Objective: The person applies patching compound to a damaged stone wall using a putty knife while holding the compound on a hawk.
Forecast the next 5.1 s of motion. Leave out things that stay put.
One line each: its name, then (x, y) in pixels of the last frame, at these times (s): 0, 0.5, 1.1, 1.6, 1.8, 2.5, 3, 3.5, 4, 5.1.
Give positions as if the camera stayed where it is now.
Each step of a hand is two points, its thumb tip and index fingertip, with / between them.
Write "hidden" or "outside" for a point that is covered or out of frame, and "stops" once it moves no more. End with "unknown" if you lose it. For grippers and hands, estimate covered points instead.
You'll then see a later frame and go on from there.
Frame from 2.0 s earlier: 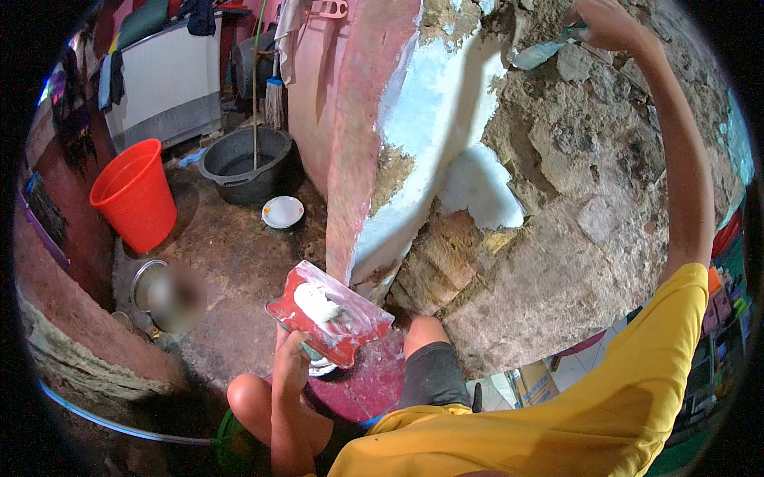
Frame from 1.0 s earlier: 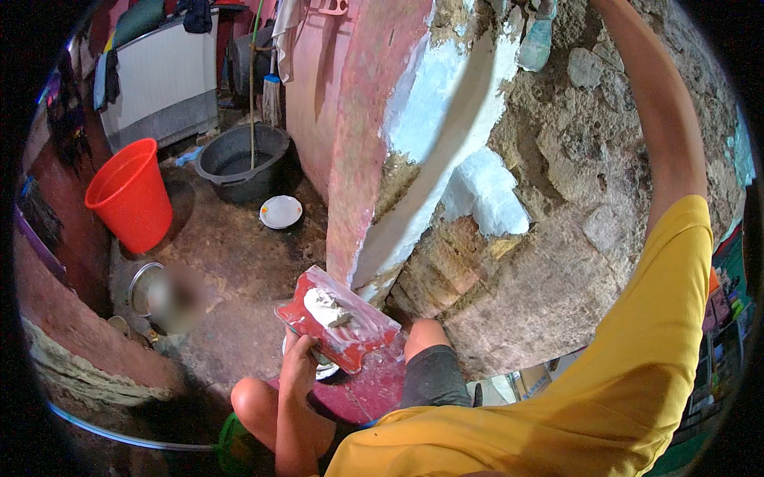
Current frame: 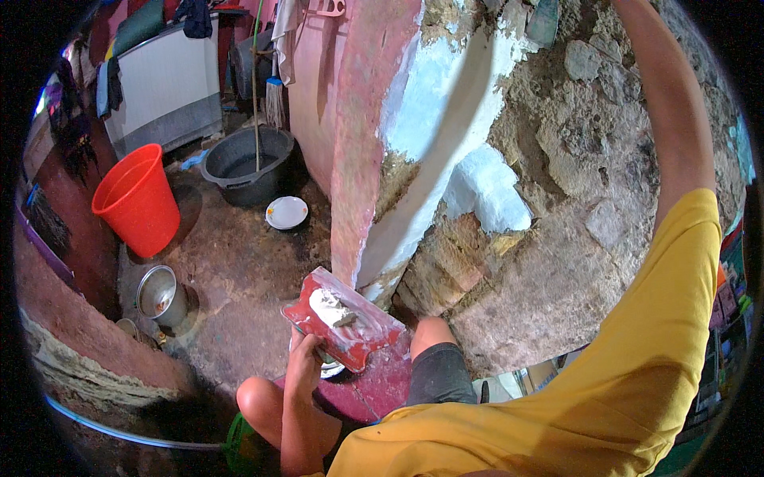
red plastic hawk with white compound: (341, 318) (344, 320) (344, 320) (345, 319) (347, 319) (343, 319) (344, 340) (339, 354) (334, 335) (323, 324)
putty knife with teal handle: (546, 14) (559, 9) (538, 35) (527, 29) (526, 25) (474, 167) (421, 280) (408, 310) (425, 314) (439, 312)
left hand: (319, 337)/(310, 309) (321, 339)/(312, 310) (321, 338)/(313, 309) (324, 336)/(316, 306) (324, 335)/(316, 306) (314, 337)/(308, 311) (295, 344)/(298, 314) (294, 355)/(296, 330) (290, 347)/(290, 322) (306, 352)/(282, 321)
right hand: outside outside (562, 9)/outside outside outside outside (448, 260)/(442, 254) (430, 298)/(429, 296) (445, 303)/(447, 301) (478, 324)/(478, 311)

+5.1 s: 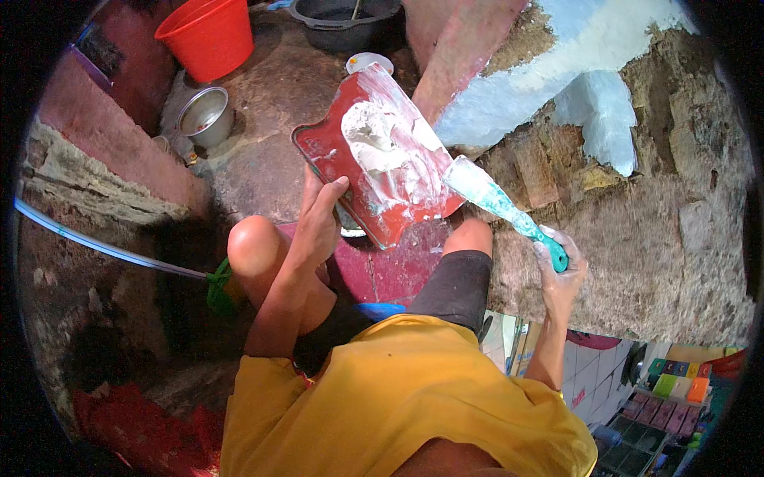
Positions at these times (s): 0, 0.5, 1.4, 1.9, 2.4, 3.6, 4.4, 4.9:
red plastic hawk with white compound: (377, 157) (394, 170) (406, 175) (405, 175) (404, 171) (412, 176) (413, 176) (392, 169)
putty knife with teal handle: (505, 209) (474, 189) hidden hidden hidden hidden hidden hidden
left hand: (343, 181)/(330, 141) (356, 204)/(348, 163) (361, 188)/(360, 153) (363, 184)/(362, 151) (363, 182)/(364, 151) (374, 185)/(376, 153) (376, 181)/(379, 155) (354, 179)/(354, 152)
right hand: (538, 244)/(545, 231) (503, 232)/(510, 219) unknown

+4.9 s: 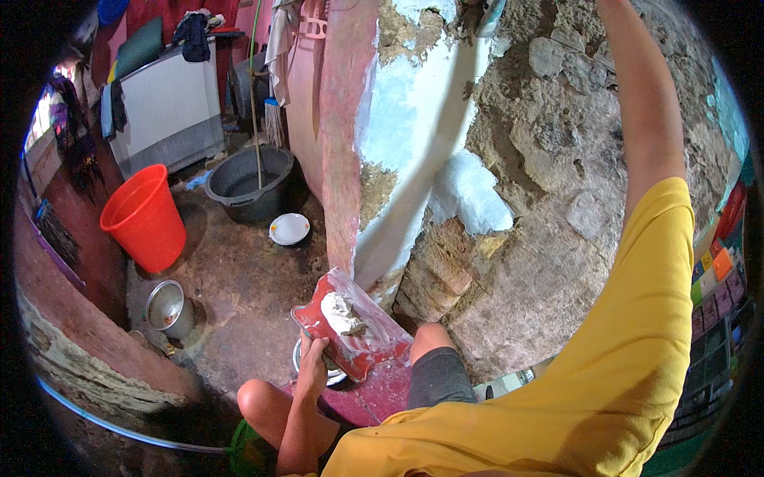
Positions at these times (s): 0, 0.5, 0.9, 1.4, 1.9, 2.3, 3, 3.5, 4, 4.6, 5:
red plastic hawk with white compound: (350, 323) (357, 323) (332, 323) (347, 331) (363, 338) (373, 341) (365, 366) (364, 368) (360, 356) (348, 339) (353, 333)
putty knife with teal handle: (493, 14) (565, 85) (416, 309) (404, 309) (454, 272) (453, 293) (453, 333) (416, 318) (465, 293) (465, 323) (442, 335)
left hand: (324, 340)/(317, 319) (316, 333)/(315, 311) (305, 343)/(291, 317) (325, 352)/(308, 324) (324, 351)/(318, 323) (329, 347)/(326, 319) (319, 359)/(323, 331) (326, 366)/(326, 341) (321, 358)/(326, 334) (315, 352)/(305, 326) (337, 356)/(318, 325)
right hand: outside (603, 121)/(606, 96) (457, 320)/(451, 306) (440, 324)/(437, 312) (476, 304)/(468, 287) (495, 306)/(485, 310) (483, 323)/(475, 326) (447, 314)/(437, 311) (480, 324)/(479, 308) (496, 340)/(492, 327) (480, 361)/(469, 347)

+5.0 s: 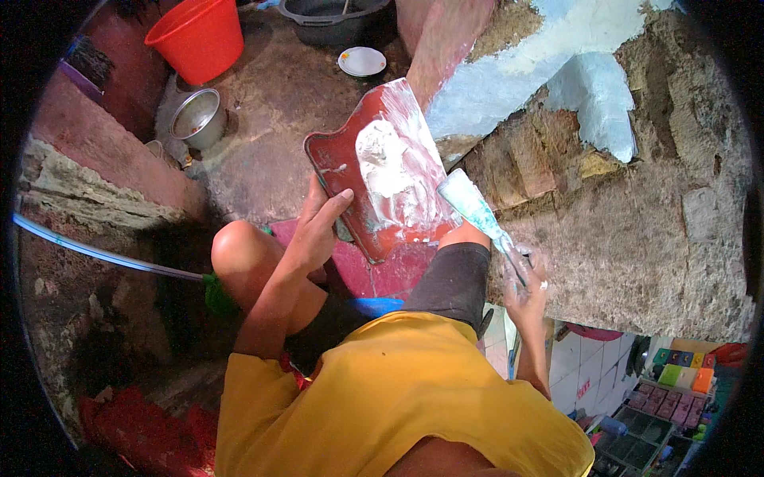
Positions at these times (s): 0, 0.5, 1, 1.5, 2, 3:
red plastic hawk with white compound: (381, 173) (399, 194) (397, 189) (401, 189) (401, 184) (404, 181)
putty knife with teal handle: (482, 218) (467, 187) (688, 104) hidden hidden hidden
left hand: (350, 196)/(338, 152) (365, 220)/(357, 176) (355, 199)/(352, 163) (356, 197)/(351, 163) (365, 195)/(362, 158) (371, 187)/(370, 155)
right hand: (511, 270)/(508, 246) (488, 237)/(490, 218) (712, 171)/(717, 145) unknown

